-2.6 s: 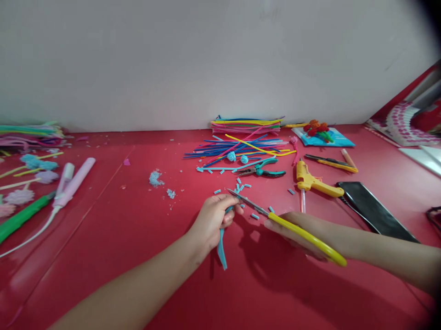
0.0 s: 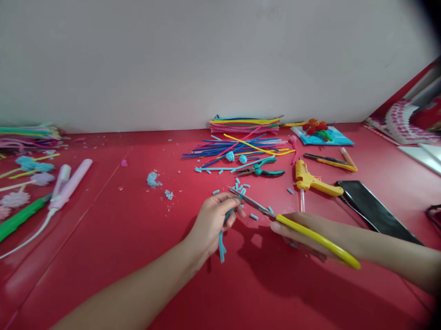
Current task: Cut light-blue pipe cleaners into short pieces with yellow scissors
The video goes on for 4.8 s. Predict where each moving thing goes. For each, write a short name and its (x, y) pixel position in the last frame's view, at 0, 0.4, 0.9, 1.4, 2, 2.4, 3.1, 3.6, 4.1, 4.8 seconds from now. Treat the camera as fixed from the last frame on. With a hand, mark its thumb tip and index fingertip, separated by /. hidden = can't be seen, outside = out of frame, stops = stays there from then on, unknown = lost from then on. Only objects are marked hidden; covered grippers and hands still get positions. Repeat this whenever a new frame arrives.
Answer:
yellow-handled scissors: (284, 221) (279, 220) (270, 192) (276, 189) (284, 221) (284, 221) (282, 222) (283, 202) (277, 194) (280, 192)
light-blue pipe cleaners: (222, 230) (222, 231) (232, 239) (238, 232) (225, 218) (224, 219) (223, 225) (231, 228) (236, 240) (240, 229)
left hand: (240, 200)/(242, 206) (239, 201)/(241, 207) (255, 210)/(259, 216) (257, 213)/(258, 219) (239, 195)/(241, 202) (239, 197)/(241, 202) (240, 203)/(242, 208) (247, 203)/(250, 210) (260, 217)/(263, 227) (257, 214)/(256, 223)
right hand: (276, 233)/(290, 242) (270, 228)/(289, 240) (255, 208)/(266, 214) (263, 205)/(271, 211) (279, 229)/(283, 235) (277, 232)/(283, 238) (273, 229)/(293, 244) (271, 214)/(288, 226) (263, 214)/(269, 222) (268, 207)/(280, 216)

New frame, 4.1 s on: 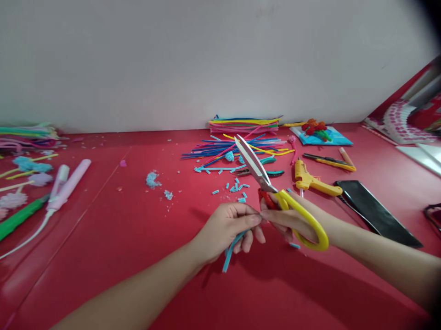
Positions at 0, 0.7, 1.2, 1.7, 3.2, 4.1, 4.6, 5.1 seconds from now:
yellow-handled scissors: (277, 194) (280, 192) (289, 225) (286, 225) (278, 209) (283, 188) (286, 224) (287, 225)
light-blue pipe cleaners: (236, 240) (240, 230) (227, 215) (225, 217) (233, 223) (247, 224) (231, 211) (230, 211)
left hand: (260, 217)/(263, 227) (256, 214)/(256, 223) (239, 196)/(241, 204) (237, 196)/(241, 204) (247, 205)/(250, 212) (255, 211)/(259, 221) (238, 198)/(240, 208) (238, 196)/(242, 203)
right hand: (263, 214)/(269, 222) (267, 207)/(280, 216) (281, 234)/(294, 244) (278, 233)/(282, 242) (266, 214)/(278, 225) (269, 203)/(286, 219) (281, 234)/(289, 242) (279, 234)/(284, 243)

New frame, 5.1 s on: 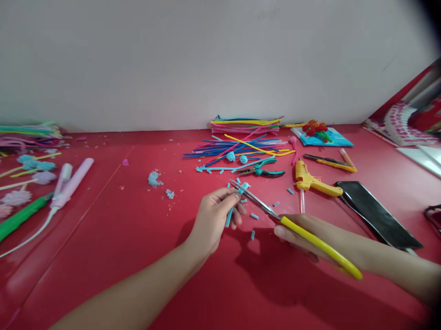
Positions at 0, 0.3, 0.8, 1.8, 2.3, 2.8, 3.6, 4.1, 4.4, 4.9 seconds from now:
yellow-handled scissors: (288, 224) (288, 224) (284, 222) (272, 195) (279, 194) (285, 222) (283, 223) (280, 222) (277, 221) (277, 191)
light-blue pipe cleaners: (232, 210) (232, 210) (231, 214) (246, 228) (241, 212) (233, 206) (232, 209) (231, 210) (231, 211) (246, 224)
left hand: (239, 195)/(243, 202) (239, 195)/(242, 204) (240, 200)/(244, 205) (260, 213)/(260, 224) (247, 202)/(251, 211) (237, 194)/(242, 202) (240, 198)/(243, 205) (241, 200)/(245, 205) (241, 200)/(244, 207) (259, 211)/(263, 221)
right hand: (280, 233)/(284, 242) (277, 232)/(282, 241) (276, 229)/(288, 243) (263, 211)/(267, 213) (271, 210)/(285, 217) (278, 233)/(290, 242) (275, 232)/(292, 243) (275, 233)/(282, 242) (270, 225)/(282, 239) (260, 209)/(265, 216)

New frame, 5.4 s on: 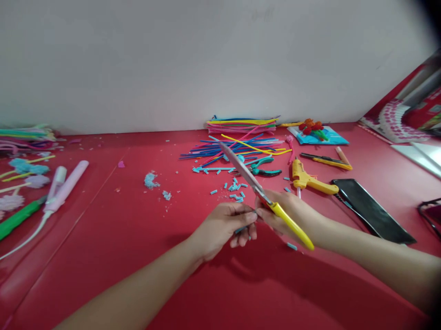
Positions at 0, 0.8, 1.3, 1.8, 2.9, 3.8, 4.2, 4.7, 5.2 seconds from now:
yellow-handled scissors: (269, 202) (285, 184) (281, 185) (277, 187) (285, 222) (282, 223) (280, 222) (277, 222) (267, 197)
light-blue pipe cleaners: (243, 227) (258, 209) (257, 206) (253, 210) (238, 194) (236, 195) (233, 202) (228, 211) (251, 214)
left hand: (257, 215)/(259, 224) (252, 209)/(255, 224) (252, 208)/(258, 219) (253, 212)/(254, 221) (238, 196)/(239, 204) (236, 197)/(238, 206) (237, 201)/(239, 207) (236, 202)/(238, 209) (255, 214)/(257, 223)
right hand: (261, 211)/(264, 213) (266, 200)/(273, 213) unknown

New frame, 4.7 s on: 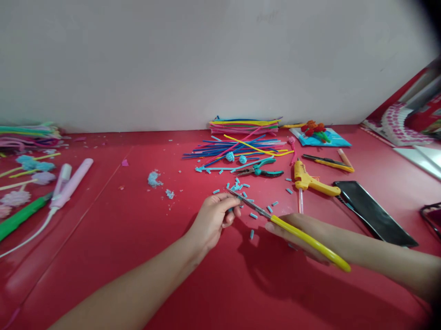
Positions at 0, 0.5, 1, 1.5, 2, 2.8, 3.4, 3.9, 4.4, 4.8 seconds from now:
yellow-handled scissors: (279, 222) (270, 197) (277, 190) (288, 206) (284, 222) (282, 223) (280, 223) (284, 207) (304, 213) (277, 187)
light-blue pipe cleaners: (231, 210) (253, 213) (257, 209) (240, 191) (241, 191) (241, 194) hidden hidden hidden hidden
left hand: (239, 201)/(240, 208) (258, 214)/(259, 223) (257, 212)/(258, 221) (240, 196)/(242, 205) (240, 195)/(242, 203) (240, 200)/(243, 205) (239, 203)/(241, 210) (241, 203)/(245, 209) (244, 212)/(242, 193) (247, 202)/(242, 180)
right hand: (269, 227)/(288, 244) (259, 213)/(262, 214) (263, 207)/(272, 218) (278, 217)/(287, 222) (276, 232)/(291, 242) (274, 229)/(289, 242) (269, 228)/(287, 245) (280, 217)/(292, 219) (311, 229)/(313, 229) (281, 206)/(278, 201)

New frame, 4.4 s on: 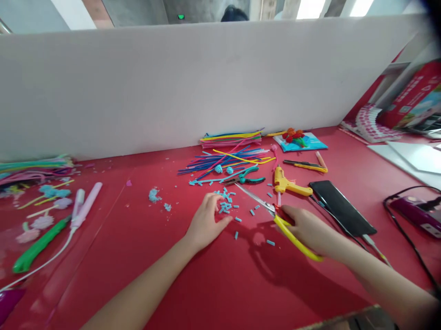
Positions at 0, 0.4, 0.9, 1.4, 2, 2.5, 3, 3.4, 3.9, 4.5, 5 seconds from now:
yellow-handled scissors: (277, 214) (252, 196) (247, 200) (242, 205) (251, 202) (306, 183) (340, 170) (327, 167) (285, 182) (271, 187) (268, 191)
left hand: (228, 219)/(226, 202) (231, 210)/(227, 191) (250, 201)/(251, 191) (274, 192)/(275, 193) (297, 192)/(303, 191) (330, 199)/(327, 200) (276, 188)/(274, 194) (263, 194)/(273, 189) (194, 188)/(196, 186) (193, 189)/(196, 189) (198, 190)/(197, 194)
right hand: (282, 228)/(284, 228) (255, 211)/(254, 207) unknown

